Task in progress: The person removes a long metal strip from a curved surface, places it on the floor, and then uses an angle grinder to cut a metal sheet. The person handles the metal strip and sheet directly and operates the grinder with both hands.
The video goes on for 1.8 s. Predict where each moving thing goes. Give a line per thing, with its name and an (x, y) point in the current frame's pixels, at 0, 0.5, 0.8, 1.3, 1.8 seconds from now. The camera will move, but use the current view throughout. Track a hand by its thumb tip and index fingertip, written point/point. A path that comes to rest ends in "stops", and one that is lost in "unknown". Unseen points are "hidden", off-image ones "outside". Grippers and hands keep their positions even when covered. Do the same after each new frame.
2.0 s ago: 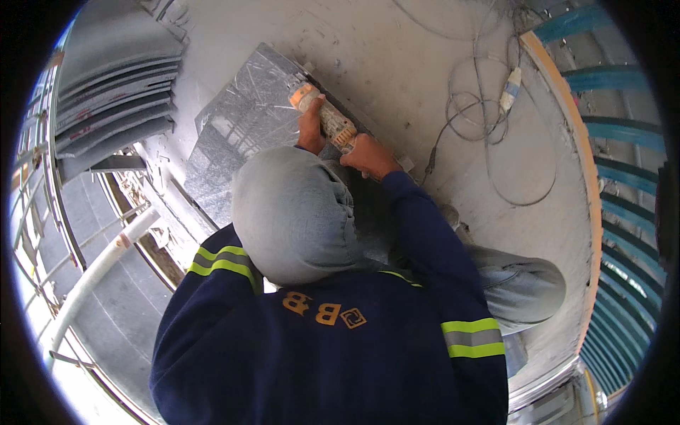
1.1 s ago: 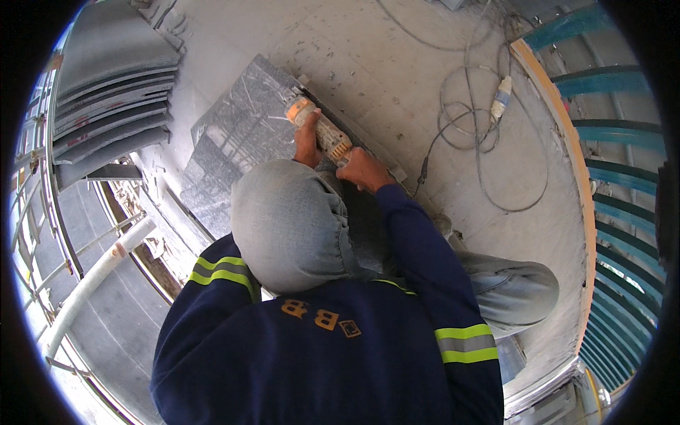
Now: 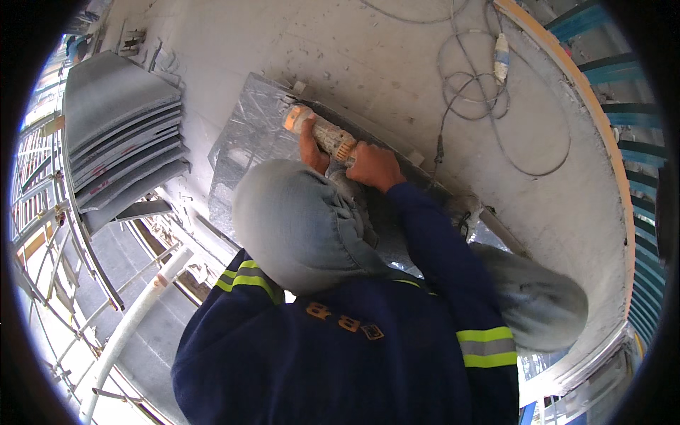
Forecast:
orange and grey angle grinder: (320, 131) (303, 147) (298, 159) (338, 161) (338, 140)
left hand: (310, 116)/(318, 115) (290, 134)/(299, 131) (283, 148)/(288, 145) (332, 146)/(330, 143) (338, 131)/(336, 128)
right hand: (350, 169)/(362, 154) (346, 174)/(349, 160) (339, 184)/(344, 162) (377, 196)/(386, 174) (372, 179)/(382, 161)

